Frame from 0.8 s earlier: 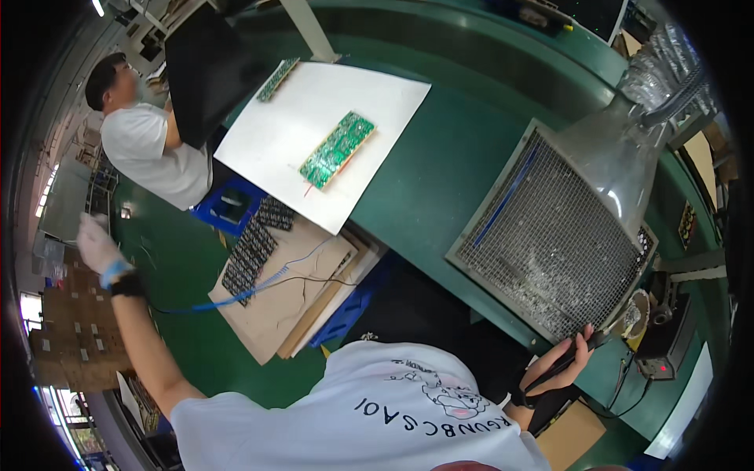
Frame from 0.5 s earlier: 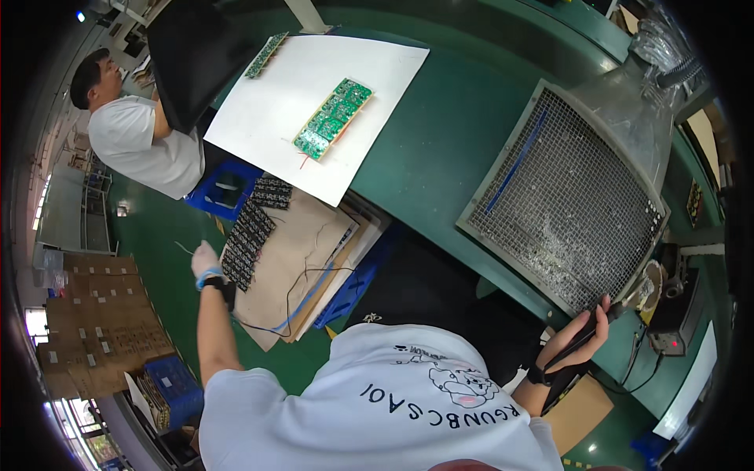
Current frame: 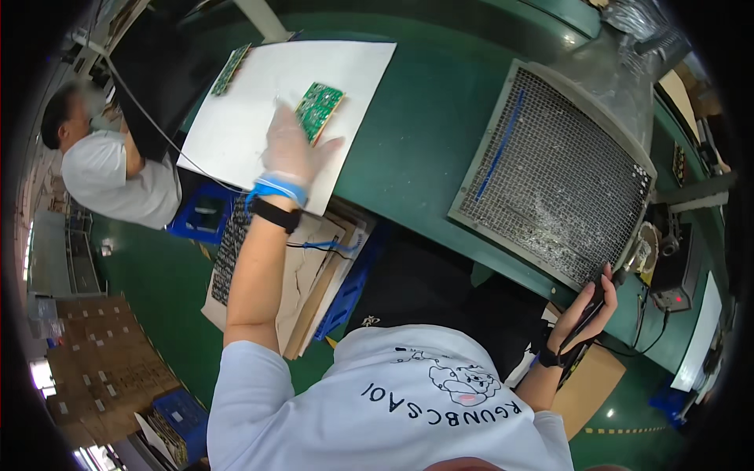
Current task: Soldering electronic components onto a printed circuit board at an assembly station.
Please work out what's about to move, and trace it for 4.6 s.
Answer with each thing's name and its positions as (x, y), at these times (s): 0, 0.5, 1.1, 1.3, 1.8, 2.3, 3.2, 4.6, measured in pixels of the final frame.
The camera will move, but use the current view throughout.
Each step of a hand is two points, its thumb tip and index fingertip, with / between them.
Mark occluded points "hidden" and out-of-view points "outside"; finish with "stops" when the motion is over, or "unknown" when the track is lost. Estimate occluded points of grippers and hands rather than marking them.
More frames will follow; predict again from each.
green circuit board panel: (316, 113) (524, 228) (563, 214) (558, 214) (562, 213) stops
black-handled soldering iron: (601, 299) (627, 281) (625, 258) (631, 259) (627, 248) (634, 267) (660, 304) (690, 287)
thin solder wire: (218, 180) (303, 160) (510, 144) (498, 184) (486, 138) (509, 166) (503, 189) (531, 262)
left hand: (332, 136)/(291, 102) (473, 254)/(506, 174) (538, 226)/(571, 169) (522, 259)/(546, 224) (518, 189)/(533, 153) (513, 212)/(543, 190) (509, 242)/(542, 233) (548, 314)/(561, 286)
right hand: (594, 287)/(605, 277) (599, 289)/(613, 278) (585, 263)/(603, 253) (585, 266)/(607, 256) (581, 262)/(601, 251) (589, 284)/(613, 272) (660, 318)/(662, 311) (647, 264)/(655, 252)

